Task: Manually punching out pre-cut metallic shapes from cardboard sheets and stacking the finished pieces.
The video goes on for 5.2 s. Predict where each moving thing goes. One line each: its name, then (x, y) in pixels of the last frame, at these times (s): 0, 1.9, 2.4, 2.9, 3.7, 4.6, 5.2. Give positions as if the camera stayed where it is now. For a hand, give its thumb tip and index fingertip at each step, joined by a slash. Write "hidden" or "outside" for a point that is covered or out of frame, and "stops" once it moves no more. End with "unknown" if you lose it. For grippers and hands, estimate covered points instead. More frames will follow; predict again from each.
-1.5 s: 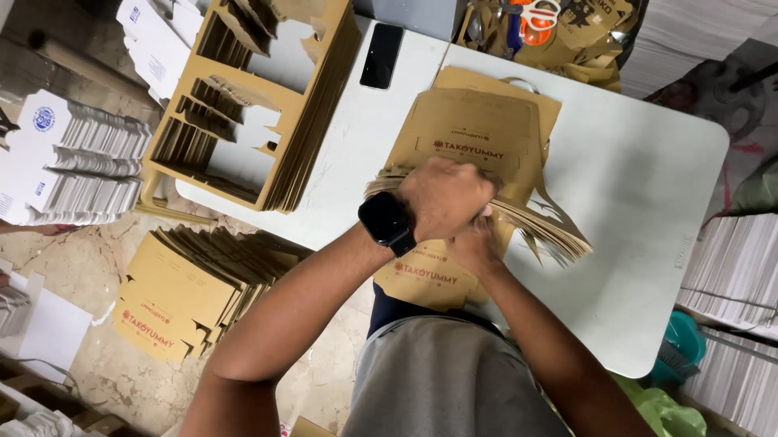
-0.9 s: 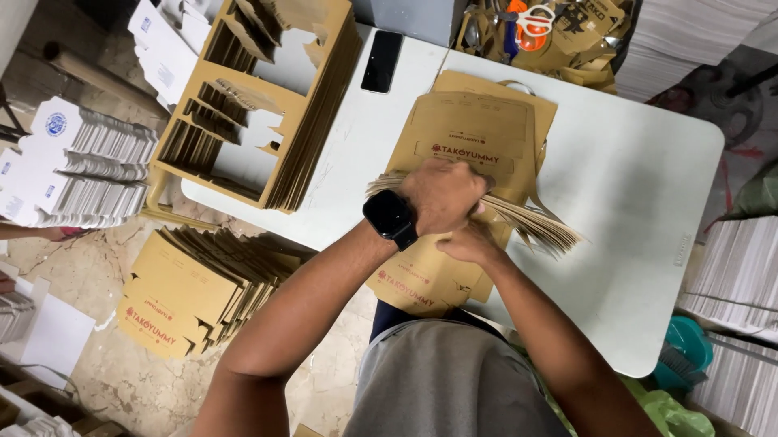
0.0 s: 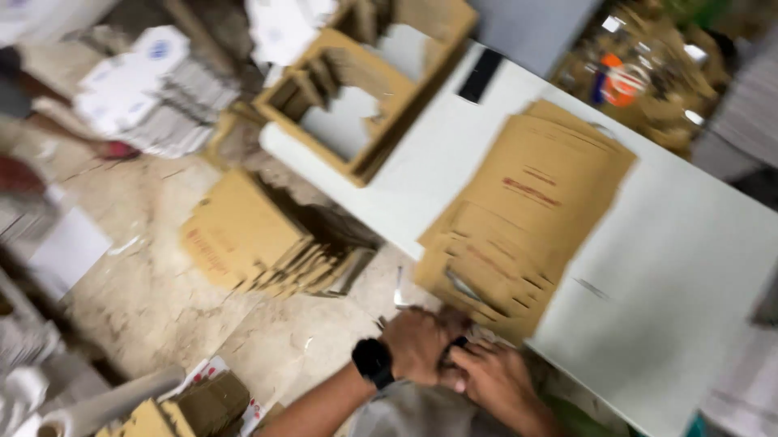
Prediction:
bunch of die-cut brown cardboard sheets: (517, 222) hidden hidden hidden (514, 215) (516, 200) (500, 175)
left hand: (467, 390)/(468, 326) (210, 259)/(198, 262) (243, 321)/(235, 326) (346, 436)/(350, 436) (408, 264)/(404, 248) (443, 244)/(438, 252) (432, 212)/(450, 222)
right hand: (464, 374)/(459, 367) (279, 201)/(291, 184) unknown

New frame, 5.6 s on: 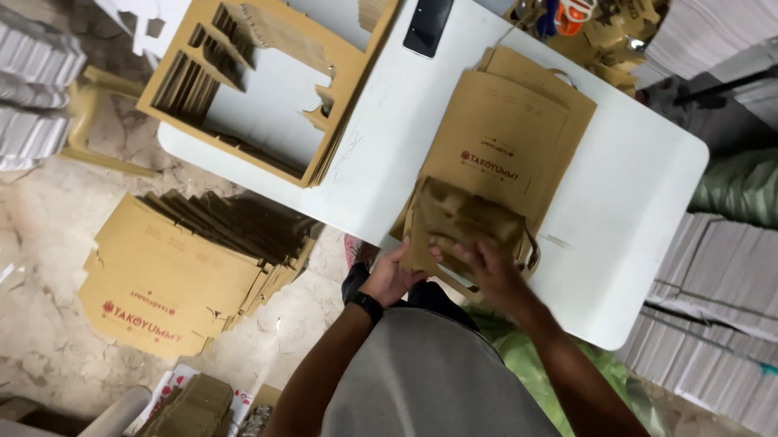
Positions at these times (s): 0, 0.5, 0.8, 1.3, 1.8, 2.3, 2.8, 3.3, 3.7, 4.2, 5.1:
bunch of die-cut brown cardboard sheets: (484, 182) (488, 191) (486, 188) (482, 187) (486, 185) (694, 91) (723, 198) (777, 191) (530, 180) (511, 185) (515, 189)
left hand: (412, 233)/(432, 239) (409, 241)/(428, 240) (402, 241)/(424, 246) (389, 228)/(430, 245) (411, 210)/(445, 225) (508, 243)/(521, 211) (523, 250)/(504, 209) (522, 261)/(521, 253) (477, 216)/(448, 205) (487, 208)/(447, 201) (433, 279)/(438, 203)
right hand: (463, 249)/(463, 253) (465, 252)/(465, 242) (441, 278)/(442, 269) (428, 286)/(433, 272) (464, 281)/(472, 278) outside unknown

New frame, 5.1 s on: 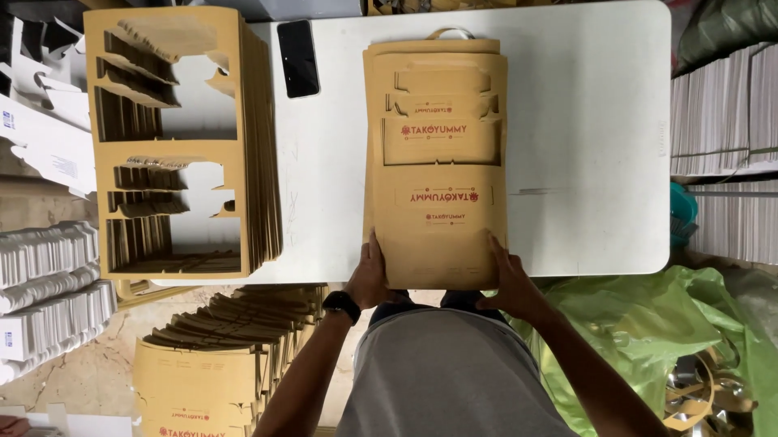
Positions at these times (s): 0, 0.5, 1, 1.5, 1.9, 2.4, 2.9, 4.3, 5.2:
left hand: (400, 296)/(373, 224) (396, 294)/(380, 243) (390, 254)/(374, 258) (384, 249)/(379, 250) (397, 249)/(386, 252) (382, 271)/(384, 264) (386, 274)/(407, 277) (403, 269)/(380, 228) (461, 281)/(488, 229)
right hand: (470, 304)/(491, 230) (482, 289)/(487, 235) (425, 256)/(427, 253) (385, 253)/(400, 259) (397, 256)/(404, 261) (386, 253)/(399, 264) (425, 270)/(440, 273) (486, 279)/(477, 289) (484, 267)/(477, 295)

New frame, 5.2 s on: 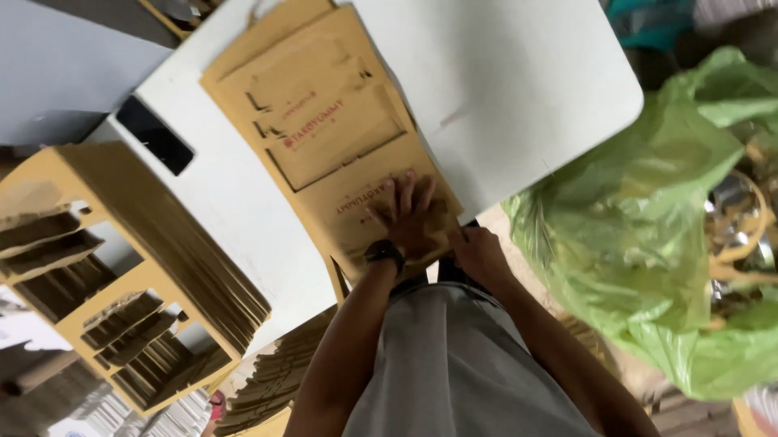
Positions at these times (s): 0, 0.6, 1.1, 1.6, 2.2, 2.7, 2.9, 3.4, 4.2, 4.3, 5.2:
bunch of die-cut brown cardboard sheets: (355, 170) (356, 172) (339, 180) (348, 174) (369, 168) (357, 171) (369, 174) (349, 177) stops
left hand: (439, 244)/(434, 182) (306, 237)/(302, 225) (306, 219)/(307, 227) (315, 217)/(315, 220) (328, 211)/(324, 224) (316, 190)/(316, 225) (348, 241)/(339, 239) (321, 244)/(308, 226) (332, 261)/(321, 260) (339, 268)/(327, 267) (337, 246)/(332, 257)
right hand: (445, 229)/(455, 256) (453, 245)/(469, 251) (325, 221)/(342, 237) (319, 217)/(336, 226) (354, 210)/(358, 224) (345, 220)/(353, 228) (368, 221)/(379, 222) (330, 238)/(343, 248) (310, 248)/(334, 253) (310, 250)/(336, 255) (335, 242)/(351, 254)

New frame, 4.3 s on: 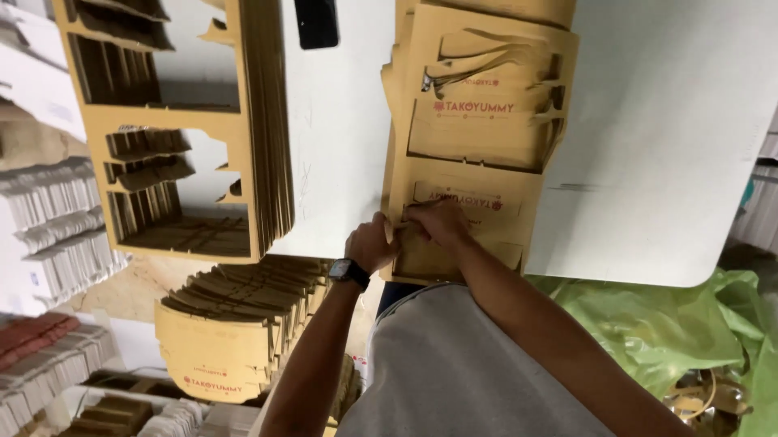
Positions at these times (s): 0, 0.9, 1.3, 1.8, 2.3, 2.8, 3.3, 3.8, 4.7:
left hand: (399, 238)/(385, 228) (411, 219)/(394, 222) (414, 211)/(398, 202) (401, 186)/(400, 190) (421, 205)/(416, 194) (413, 218)/(397, 200) (397, 211)/(388, 189) (457, 210)/(414, 170) (513, 206)/(440, 159)
right hand: (398, 210)/(419, 231) (418, 217)/(423, 236) (430, 242)/(434, 249) (420, 199)/(418, 203) (446, 192)/(436, 201) (436, 208)/(435, 214) (506, 203)/(526, 203) (520, 209)/(524, 199) (521, 209)/(533, 208)

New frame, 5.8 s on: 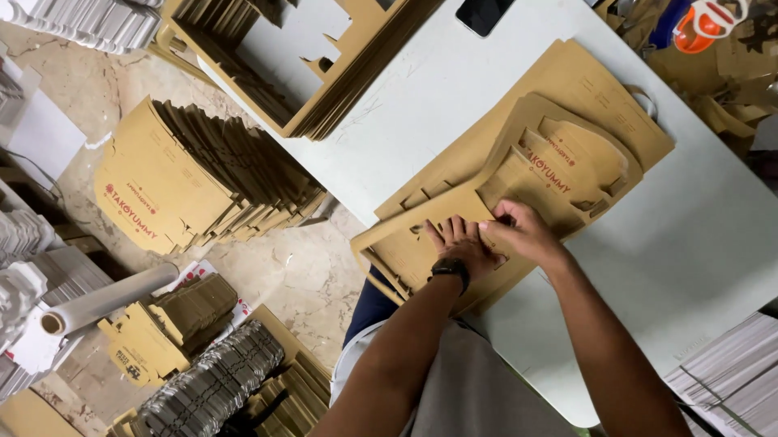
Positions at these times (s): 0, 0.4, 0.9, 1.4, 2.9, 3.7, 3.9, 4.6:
bunch of die-cut brown cardboard sheets: (492, 218) (508, 216) (516, 231) (481, 209) (483, 199) stops
left hand: (504, 262)/(475, 232) (512, 257)/(490, 235) (487, 222)/(482, 198) (483, 277)/(463, 208) (504, 257)/(471, 198) (503, 274)/(473, 199) (462, 292)/(476, 218) (480, 265)/(470, 203)
right hand: (484, 228)/(495, 226) (485, 222)/(495, 253) (477, 237)/(483, 261) (488, 284)/(496, 284) (472, 285)/(476, 289) (456, 302)/(456, 307) (451, 310)/(452, 314) (468, 281)/(469, 293)

